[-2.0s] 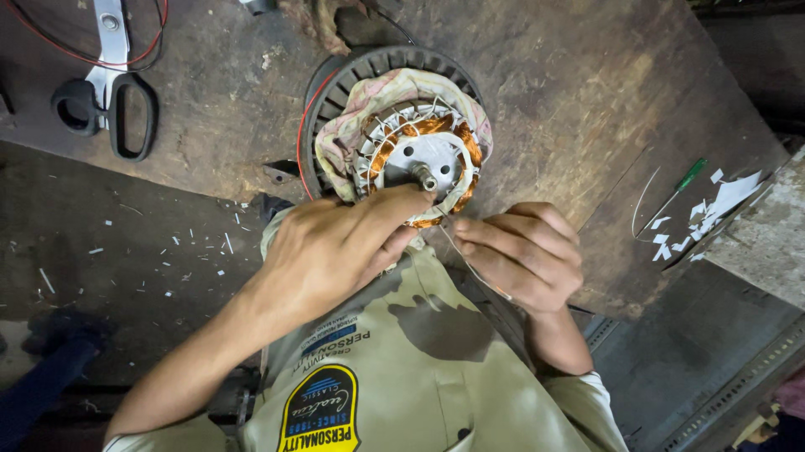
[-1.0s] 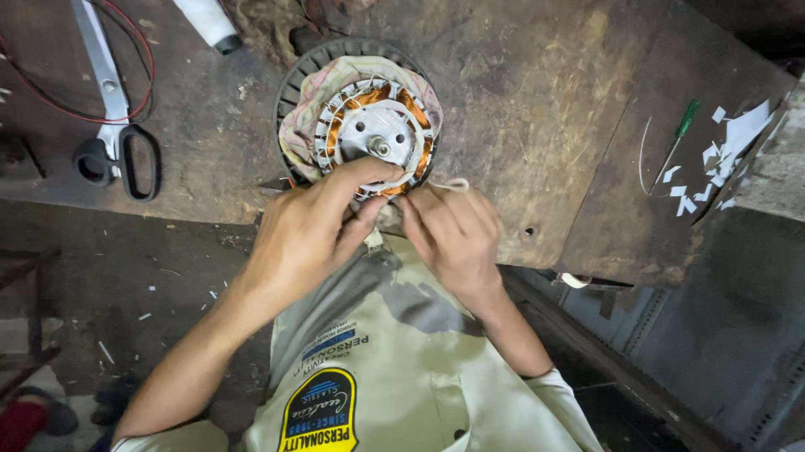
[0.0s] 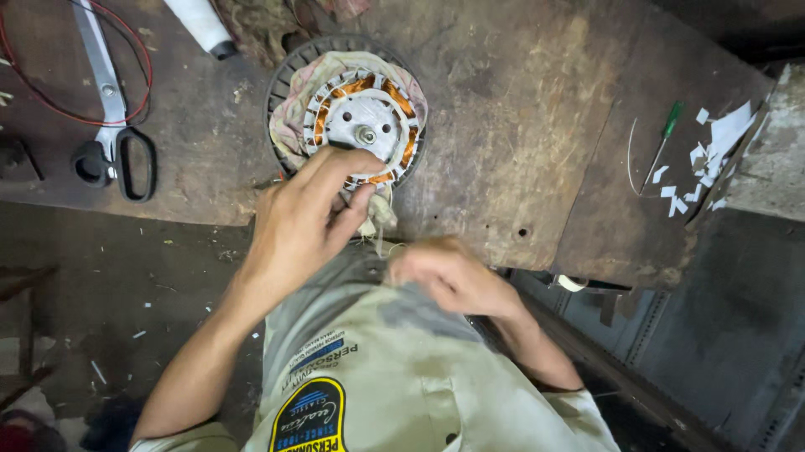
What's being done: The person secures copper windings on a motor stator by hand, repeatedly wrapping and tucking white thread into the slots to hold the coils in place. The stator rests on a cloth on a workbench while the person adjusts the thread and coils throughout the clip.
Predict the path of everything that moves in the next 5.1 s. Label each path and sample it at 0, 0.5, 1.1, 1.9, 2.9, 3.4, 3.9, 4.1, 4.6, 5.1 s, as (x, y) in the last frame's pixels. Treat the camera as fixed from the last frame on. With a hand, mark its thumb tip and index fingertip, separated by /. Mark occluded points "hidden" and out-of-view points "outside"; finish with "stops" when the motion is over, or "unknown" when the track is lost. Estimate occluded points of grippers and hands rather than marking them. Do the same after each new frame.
motor stator with copper windings: (362, 131) (361, 128) (365, 126) (375, 122) (386, 100) (318, 130) (269, 151) (275, 171) (367, 121) (373, 144)
white binding thread: (381, 232) (398, 201) (403, 194) (418, 160) (467, 174) (438, 263) (445, 262) (448, 257) (509, 225) (466, 195)
left hand: (368, 190)/(371, 161) (369, 186)/(369, 164) (370, 183)/(374, 166) (376, 200)/(361, 176) (399, 167)/(402, 149) unknown
right hand: (408, 256)/(393, 253) (397, 230)/(400, 233) (449, 220)/(441, 242) (404, 180)/(399, 159) (548, 196)/(524, 209) (498, 298)/(494, 286) (599, 318)/(605, 308) (633, 298)/(643, 289) (533, 175)/(533, 168) (417, 165)/(420, 157)

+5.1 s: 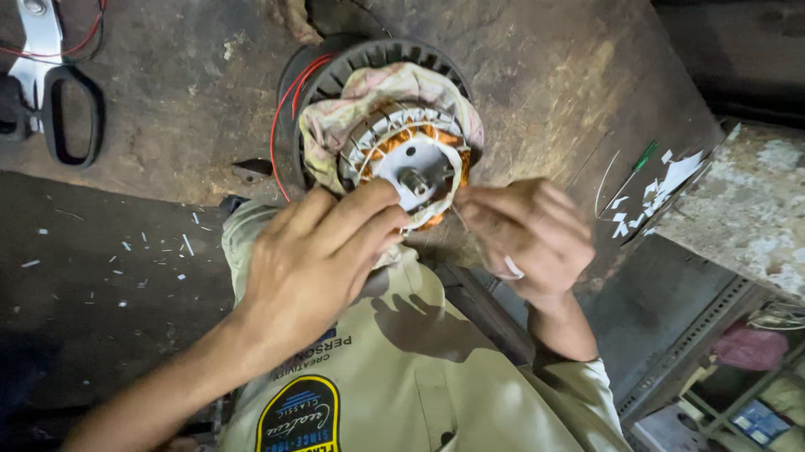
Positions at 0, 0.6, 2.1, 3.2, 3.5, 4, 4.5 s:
motor stator with copper windings: (405, 172) (413, 170) (437, 180) (435, 186) (439, 188) (459, 194) (459, 192)
white binding thread: (511, 267) (521, 284) (420, 228) (449, 247) (449, 247) (464, 263) (440, 245)
left hand: (393, 244)/(398, 213) (397, 242)/(412, 203) (419, 242)/(439, 224) (387, 241)/(393, 250) (401, 254)/(420, 256) (425, 253)/(440, 247) (416, 248)/(436, 250)
right hand: (457, 214)/(464, 209) (445, 236)/(440, 223) (425, 248)/(436, 215) (424, 254)/(439, 232) (419, 253)/(438, 239) (475, 261)/(475, 249) (427, 249)/(441, 260)

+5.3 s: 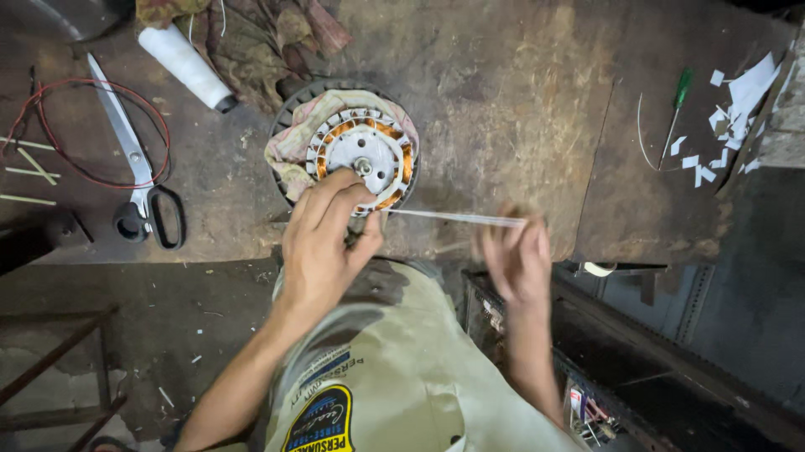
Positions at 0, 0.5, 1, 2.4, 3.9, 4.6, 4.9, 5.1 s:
motor stator with copper windings: (360, 162) (342, 202) hidden (343, 177) (372, 185) (373, 191) (368, 187) (369, 185)
white binding thread: (453, 217) (438, 273) (465, 248) (408, 255) (401, 252) (407, 241) (437, 229) (435, 216)
thin copper wire needle: hidden hidden hidden (375, 209) hidden hidden (438, 193) (438, 193)
left hand: (376, 215)/(367, 192) (383, 242)/(393, 211) unknown
right hand: (511, 232)/(498, 222) (562, 297)/(566, 288) (630, 278)/(644, 265) (402, 222)/(404, 220) (421, 265)/(429, 265) (468, 230)/(448, 251) (484, 220)/(481, 214) (451, 243)/(454, 230)

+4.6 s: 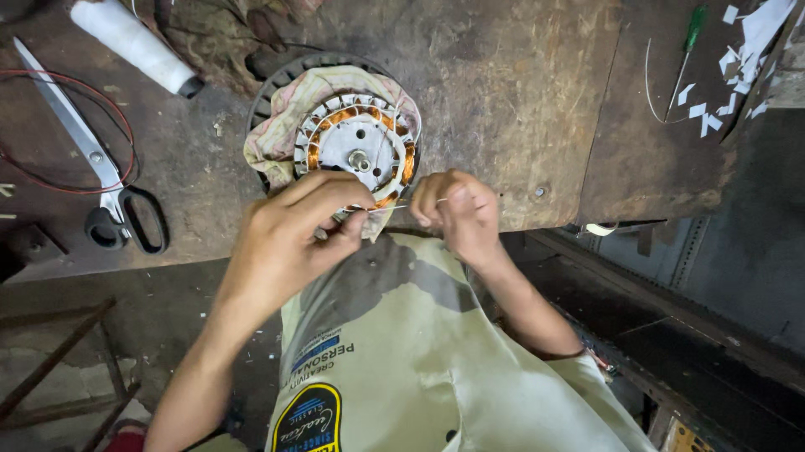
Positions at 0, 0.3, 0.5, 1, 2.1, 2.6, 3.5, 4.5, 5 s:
motor stator with copper windings: (356, 153) (350, 149) (351, 147) (354, 149) (348, 141) (345, 132) (350, 134) stops
white binding thread: (400, 207) (433, 191) (430, 177) (389, 226) (404, 113) hidden hidden hidden (425, 215)
thin copper wire needle: hidden (435, 154) (435, 154) (435, 154) (408, 128) hidden hidden hidden hidden
right hand: (468, 192)/(446, 214) (485, 178)/(482, 171) (450, 206)/(453, 192) (402, 232)/(410, 223) (425, 137)/(425, 116) (426, 166)/(389, 118) (418, 191)/(382, 131) (416, 249)/(422, 248) (490, 251)/(483, 239)

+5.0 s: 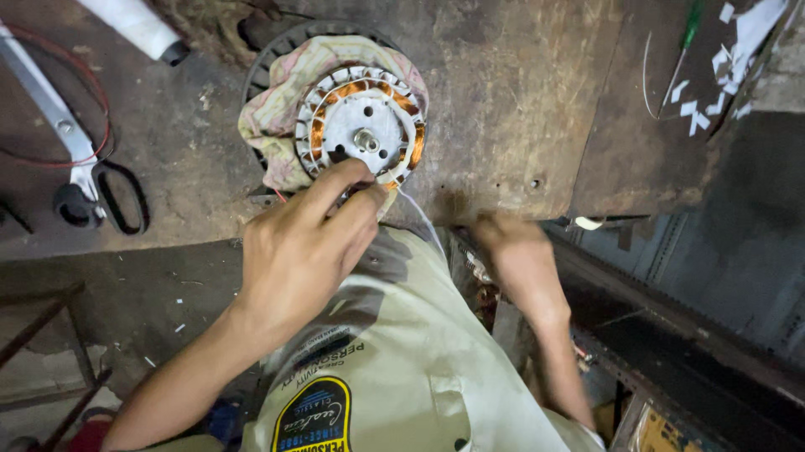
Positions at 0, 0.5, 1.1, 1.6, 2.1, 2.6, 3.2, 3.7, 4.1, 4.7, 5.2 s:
motor stator with copper windings: (361, 132) (354, 133) (364, 139) (363, 145) (354, 149) (342, 148) (354, 153) (350, 144) (348, 136) stops
white binding thread: (421, 216) (404, 197) (421, 248) (418, 191) (406, 184) (404, 191) (402, 184) (402, 181) (409, 179) (487, 162) (508, 174)
left hand: (374, 222)/(375, 199) (365, 217)/(370, 200) (369, 220)/(376, 200) (374, 221)/(376, 193) (369, 210)/(364, 201) (367, 219)/(357, 185) (360, 219)/(366, 201) (366, 212)/(364, 195) (354, 206)/(358, 191) (348, 204)/(353, 182) (345, 210)/(350, 188)
right hand: (486, 253)/(479, 241) (413, 223)/(417, 230) (513, 229)/(461, 247) (452, 191)/(438, 164) (387, 202)/(382, 174) (464, 159)/(438, 157) (383, 211)/(375, 179) (385, 204)/(375, 170) (485, 140)/(445, 135) (606, 167)/(603, 162) (644, 155)/(666, 133)

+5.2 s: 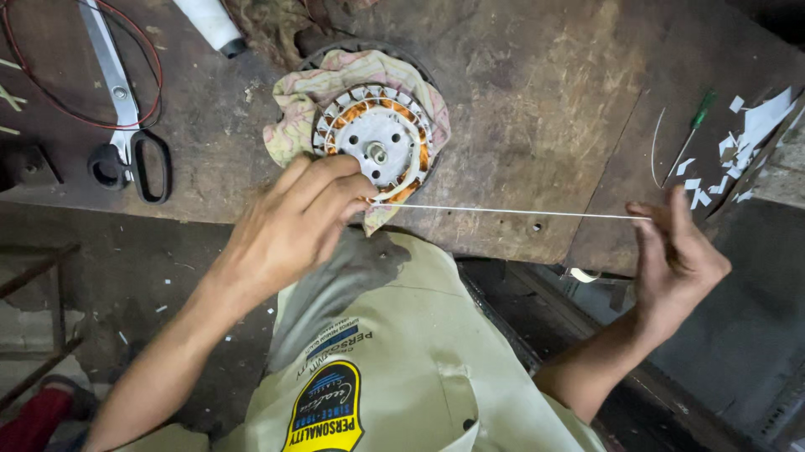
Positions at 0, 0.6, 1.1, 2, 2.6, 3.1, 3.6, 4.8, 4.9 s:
motor stator with copper windings: (372, 146) (382, 135) (389, 138) (380, 153) (383, 147) (378, 145) (373, 151) (380, 148) (381, 154)
white binding thread: (509, 211) (462, 201) (458, 200) (441, 236) (417, 236) (402, 199) (418, 224) (404, 196) (405, 204)
thin copper wire needle: hidden (455, 174) (413, 159) (433, 221) hidden hidden hidden hidden hidden
left hand: (355, 211)/(365, 191) (359, 210)/(370, 176) (371, 211)/(373, 171) (368, 218)/(385, 188) (376, 210)/(379, 176) (363, 216)/(385, 187) (366, 213)/(380, 195) (365, 216)/(373, 195) (368, 218)/(373, 200)
right hand: (637, 215)/(658, 198) (511, 184)/(507, 173) (424, 178)/(417, 160) (443, 222)/(459, 216) (448, 303)/(450, 294) (409, 216)/(423, 198) (438, 248)/(429, 241) (395, 215)/(395, 183) (393, 215)/(392, 186)

